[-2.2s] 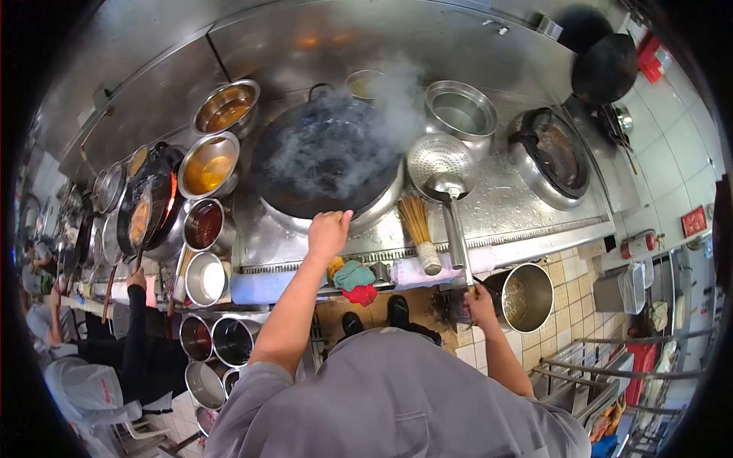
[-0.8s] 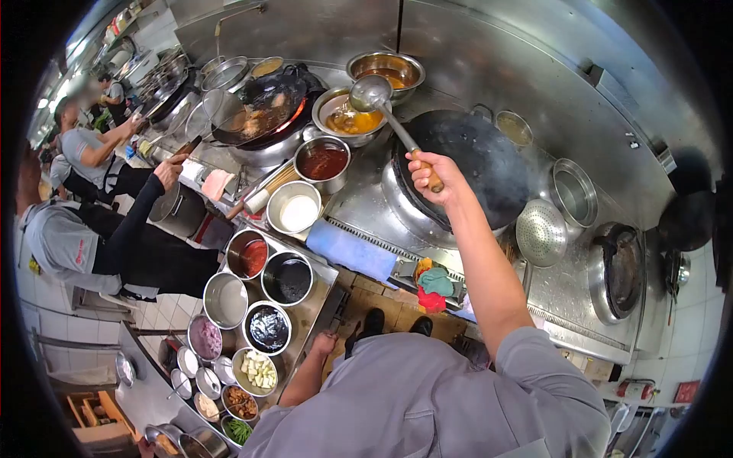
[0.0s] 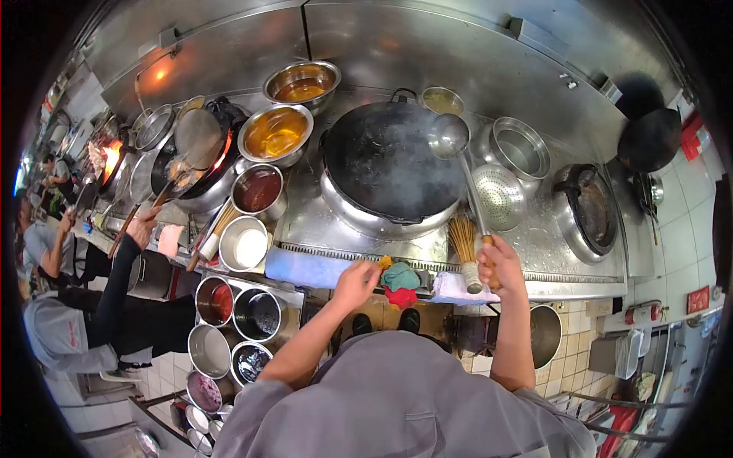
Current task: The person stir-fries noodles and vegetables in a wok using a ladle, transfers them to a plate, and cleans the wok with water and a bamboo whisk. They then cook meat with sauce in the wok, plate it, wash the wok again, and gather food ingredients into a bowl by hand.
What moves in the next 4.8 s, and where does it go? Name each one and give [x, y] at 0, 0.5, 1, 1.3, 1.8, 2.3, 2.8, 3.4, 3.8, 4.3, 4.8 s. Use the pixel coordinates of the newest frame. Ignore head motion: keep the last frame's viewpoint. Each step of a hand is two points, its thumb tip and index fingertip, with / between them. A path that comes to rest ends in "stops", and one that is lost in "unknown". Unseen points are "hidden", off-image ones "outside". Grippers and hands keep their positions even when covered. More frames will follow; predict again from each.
long steel ladle with wooden handle: [467, 183] [366, 181] [278, 223] [280, 222] [278, 219] [275, 220] [361, 210] [434, 217] [443, 194] [480, 171] [470, 167]
left hand: [376, 275]/[374, 269] [383, 282]/[385, 270] [334, 350]/[333, 349] [330, 367]/[328, 366] [325, 350]/[327, 350] [323, 356]/[326, 355] [343, 308]/[345, 310] [412, 228]/[409, 219] [409, 224]/[405, 220] [361, 356]/[358, 358] [359, 394]/[359, 392]
right hand: [484, 244]/[479, 235] [422, 259]/[414, 245] [326, 261]/[325, 255] [321, 258]/[320, 249] [312, 229]/[307, 237] [314, 226]/[305, 233] [415, 277]/[389, 270] [434, 267]/[431, 261] [443, 239]/[442, 234] [497, 232]/[492, 221] [489, 215]/[486, 201]

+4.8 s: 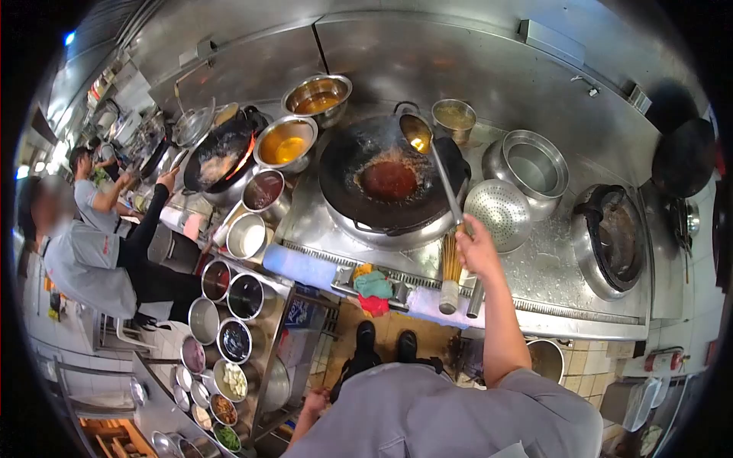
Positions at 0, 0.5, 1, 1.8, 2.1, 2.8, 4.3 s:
long steel ladle with wooden handle: [442, 177] [453, 116] [541, 191] [553, 160] hidden hidden hidden
left hand: [325, 391]/[327, 389] [311, 413]/[312, 414] [313, 381]/[315, 382] [337, 411]/[339, 412] [342, 424]/[344, 424] outside outside
right hand: [458, 230]/[462, 215] [453, 124]/[453, 125] [522, 216]/[527, 214] [540, 201]/[539, 205] [483, 326]/[486, 325] [227, 325]/[225, 314] [242, 380]/[228, 373]

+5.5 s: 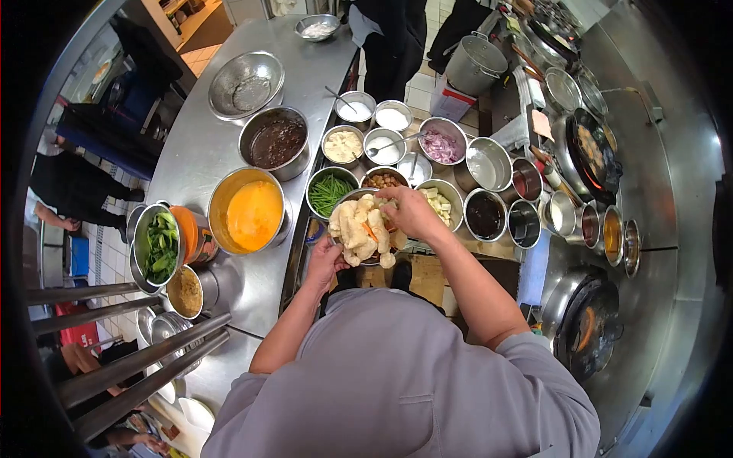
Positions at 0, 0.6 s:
steel bowl of pale food pieces: [365, 228] [349, 232]
handful of chopped leek pieces: [387, 205] [372, 214]
left hand: [340, 245]/[345, 238] [324, 248]/[328, 235]
right hand: [385, 205]/[382, 194] [403, 180]/[401, 181]

